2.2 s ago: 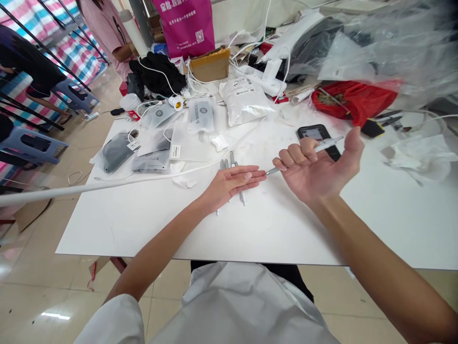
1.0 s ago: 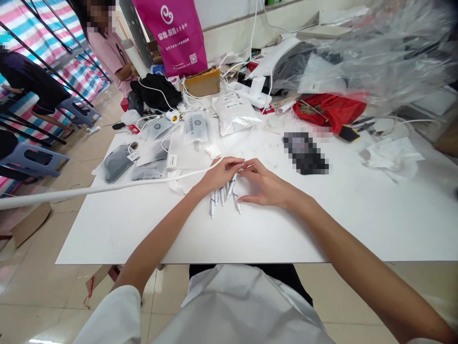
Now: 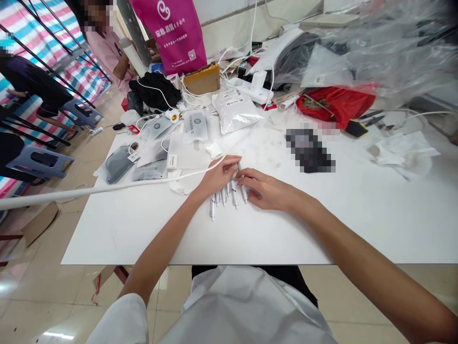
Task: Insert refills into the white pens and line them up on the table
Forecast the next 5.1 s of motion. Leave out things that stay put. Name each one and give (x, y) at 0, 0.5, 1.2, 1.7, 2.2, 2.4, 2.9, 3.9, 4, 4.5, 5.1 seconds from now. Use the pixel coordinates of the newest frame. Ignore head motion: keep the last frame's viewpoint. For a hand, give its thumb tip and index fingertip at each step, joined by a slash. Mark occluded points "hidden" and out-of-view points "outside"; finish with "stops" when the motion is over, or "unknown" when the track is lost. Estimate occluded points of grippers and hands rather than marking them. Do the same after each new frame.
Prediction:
white pen with grey grip: hidden hidden hidden hidden hidden hidden hidden hidden hidden (238, 184) (294, 154)
white pen with grey grip: (243, 187) (294, 148) (293, 154) (248, 177) (247, 176) (246, 175) (289, 154) (285, 147) (274, 162) (243, 175) (263, 188)
left hand: (237, 165)/(245, 161) (245, 172)/(257, 173) (234, 168)/(242, 166) (232, 227)/(235, 176) (244, 213)/(242, 172) (244, 212)/(242, 173) (241, 212)/(241, 177) (242, 217)/(242, 187) (244, 220)/(243, 195) (247, 215)/(246, 209) (226, 193)/(228, 181)
right hand: (251, 194)/(237, 190) (309, 135)/(289, 157) (332, 129)/(307, 160) (248, 185)/(234, 186) (253, 185)/(239, 187) (253, 184)/(238, 185) (318, 126)/(303, 157) (294, 137)/(283, 153) (265, 160)/(260, 165) (253, 185)/(235, 181) (325, 130)/(308, 162)

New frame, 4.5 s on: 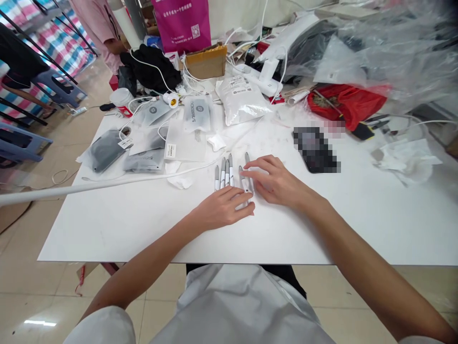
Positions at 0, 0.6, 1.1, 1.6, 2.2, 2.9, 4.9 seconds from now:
white pen with grey grip: (217, 178) hidden hidden hidden hidden (206, 175) (212, 185)
white pen with grey grip: (223, 174) hidden hidden hidden hidden (215, 188) (220, 197)
white pen with grey grip: (241, 180) (311, 152) (320, 149) (257, 183) (271, 184) (240, 185) (240, 185)
white pen with grey grip: (249, 171) (269, 186) (269, 186) (269, 186) (277, 178) (253, 179) (253, 179)
left hand: (250, 213)/(250, 207) (232, 190)/(237, 177) (227, 181)/(232, 173) (227, 181)/(231, 174) (244, 204)/(244, 174) (209, 181)/(206, 173) unknown
right hand: (257, 182)/(240, 177) (356, 127)/(325, 162) (375, 118)/(338, 155) (246, 198)/(253, 196) (266, 182)/(277, 174) (212, 183)/(214, 191) outside

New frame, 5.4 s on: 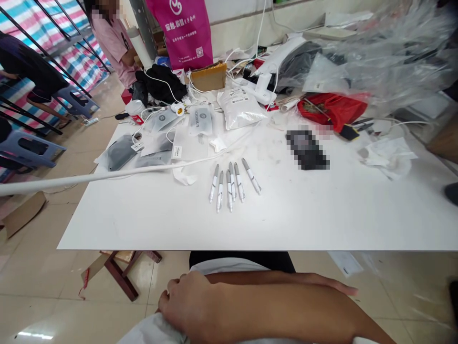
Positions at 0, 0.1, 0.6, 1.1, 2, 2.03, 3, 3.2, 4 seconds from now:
white pen with grey grip: (214, 183) (214, 183) (214, 183) (217, 187) (242, 173) (246, 171) (304, 143) (304, 144) (250, 158)
left hand: (371, 303)/(359, 327) (371, 303)/(365, 324) (281, 273)/(276, 274) (219, 172)/(218, 169) (220, 166)/(221, 166) (221, 167)/(221, 167) (216, 160)/(220, 168) (217, 161)/(221, 169) (235, 164)/(236, 170)
right hand: (184, 330)/(169, 308) (186, 328)/(170, 301) (280, 173)/(283, 163) (292, 149)/(315, 143) (286, 149)/(297, 132) (280, 154)/(290, 135) (331, 117)/(320, 146) (330, 117)/(320, 146) (262, 148)/(256, 164)

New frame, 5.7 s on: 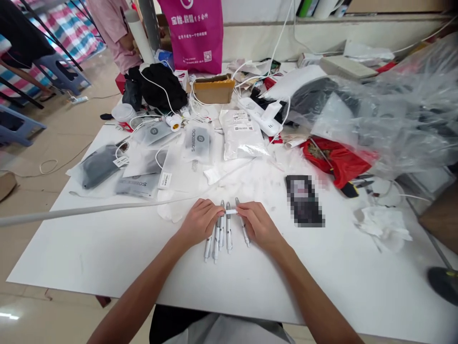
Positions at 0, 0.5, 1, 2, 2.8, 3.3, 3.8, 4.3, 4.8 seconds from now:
white pen with grey grip: (232, 211) (230, 210) (232, 209) (249, 206) (254, 207) (246, 209) (236, 216) (229, 221) (234, 220)
left hand: (219, 212)/(224, 215) (226, 217)/(225, 213) (224, 214)/(225, 213) (216, 207)/(221, 203) (217, 208)/(218, 206) (221, 214)/(222, 212) (224, 220)/(225, 213) (229, 227)/(231, 216) (223, 220)/(228, 216)
right hand: (244, 216)/(234, 213) (247, 216)/(229, 206) (245, 215)/(230, 208) (247, 209)/(241, 205) (251, 209)/(245, 204) (244, 212)/(239, 207) (236, 220)/(232, 212) (232, 227)/(226, 222) (236, 226)/(231, 219)

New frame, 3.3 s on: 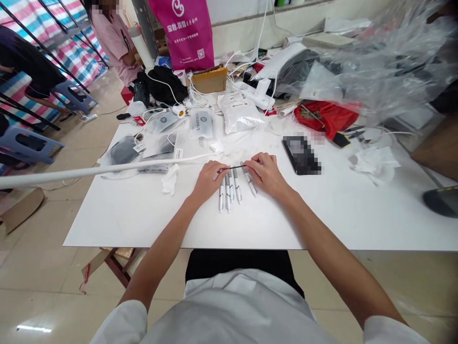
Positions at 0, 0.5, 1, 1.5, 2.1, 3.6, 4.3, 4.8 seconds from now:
white pen with grey grip: (250, 164) (242, 172) (237, 177) (241, 175) (240, 172) (253, 164) (290, 158) (287, 161)
left hand: (229, 171)/(229, 171) (232, 176)/(233, 172) (237, 180)/(238, 173) (231, 176)/(235, 174) (232, 173)/(231, 169) (237, 178)/(236, 170) (232, 172)/(233, 171) (239, 178)/(243, 172)
right hand: (249, 169)/(244, 167) (242, 175)/(238, 170) (240, 180)/(234, 179) (243, 178)/(238, 175) (243, 176)/(240, 173) (262, 159)/(259, 160) (318, 136)/(305, 159) (317, 137)/(303, 162)

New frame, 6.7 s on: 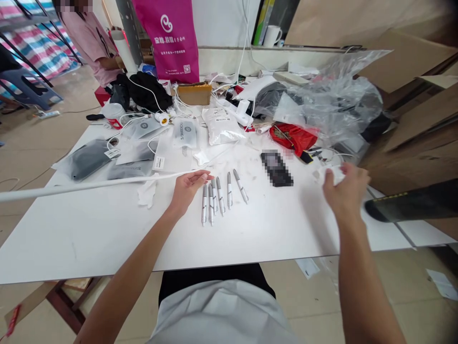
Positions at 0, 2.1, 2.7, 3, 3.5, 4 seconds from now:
white pen with grey grip: (205, 204) (205, 204) (203, 196) (226, 192) (218, 178) (221, 182)
crumpled white tissue: (334, 176) (286, 241) (338, 183) (334, 174) stops
right hand: (317, 171)/(325, 168) (281, 238)/(281, 228) (325, 174)/(332, 175) (277, 183)/(280, 163) (224, 180)/(223, 181) (222, 187)/(224, 188)

